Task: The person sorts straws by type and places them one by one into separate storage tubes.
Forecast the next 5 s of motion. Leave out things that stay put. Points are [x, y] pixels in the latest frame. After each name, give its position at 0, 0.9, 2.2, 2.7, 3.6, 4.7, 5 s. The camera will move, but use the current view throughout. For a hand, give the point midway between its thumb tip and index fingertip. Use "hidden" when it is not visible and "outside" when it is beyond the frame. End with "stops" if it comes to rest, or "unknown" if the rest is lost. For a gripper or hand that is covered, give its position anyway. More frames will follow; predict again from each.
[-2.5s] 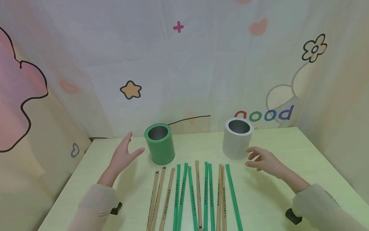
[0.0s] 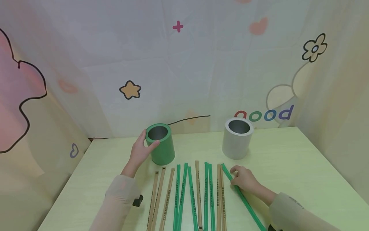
green wrapped straw: [243, 198] [249, 187] [202, 120] [188, 102] [169, 123] [167, 126] [167, 126]
right hand: [230, 173] [238, 164] [206, 107] [195, 95] [174, 117] [177, 140] [187, 153]

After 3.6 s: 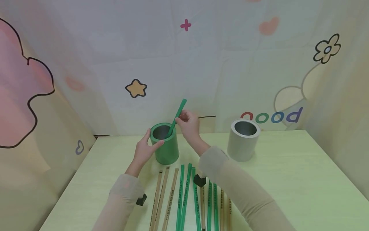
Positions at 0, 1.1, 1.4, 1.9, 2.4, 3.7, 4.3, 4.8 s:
right hand: [179, 116] [182, 140] [191, 153] [203, 163] [209, 169] [212, 175] [213, 172] [214, 171]

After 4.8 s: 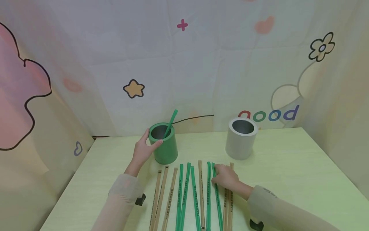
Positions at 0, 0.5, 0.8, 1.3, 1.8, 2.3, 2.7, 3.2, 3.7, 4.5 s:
green wrapped straw: [217, 197] [217, 197] [218, 197] [218, 196] [219, 191] [211, 169] [198, 147] [184, 118] [181, 109] [173, 126]
right hand: [213, 170] [211, 170] [213, 169] [214, 168] [214, 161] [206, 143] [195, 125] [190, 103] [188, 100] [179, 120]

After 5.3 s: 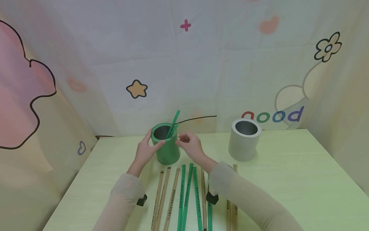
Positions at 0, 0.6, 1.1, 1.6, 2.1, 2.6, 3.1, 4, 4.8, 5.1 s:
green wrapped straw: [210, 207] [210, 207] [210, 207] [210, 207] [209, 198] [211, 197] [214, 197] [214, 196] [209, 176] [200, 156]
right hand: [180, 138] [191, 157] [203, 164] [207, 170] [207, 171] [207, 170] [208, 169] [209, 169] [210, 149] [206, 132]

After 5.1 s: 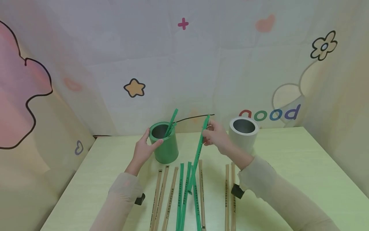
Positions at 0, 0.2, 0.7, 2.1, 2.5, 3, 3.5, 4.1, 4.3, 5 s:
green wrapped straw: [198, 155] [193, 137] [190, 114] [172, 126] stops
right hand: [204, 130] [202, 118] [201, 105] [177, 124] [179, 131] [182, 143] [188, 154] [192, 170] [193, 173] [193, 179]

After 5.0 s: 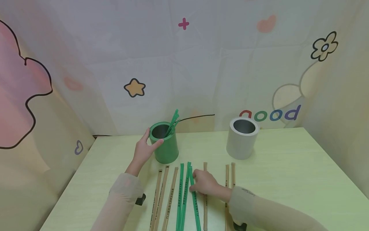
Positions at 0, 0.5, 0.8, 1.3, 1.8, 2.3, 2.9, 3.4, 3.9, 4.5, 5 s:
green wrapped straw: [194, 198] [196, 198] [197, 198] [198, 198] [202, 196] [212, 175] [195, 141] [194, 117] [186, 118] [176, 125] [175, 127]
right hand: [193, 179] [194, 178] [196, 178] [196, 177] [197, 172] [200, 154] [197, 131] [197, 113] [191, 114] [178, 124] [178, 131]

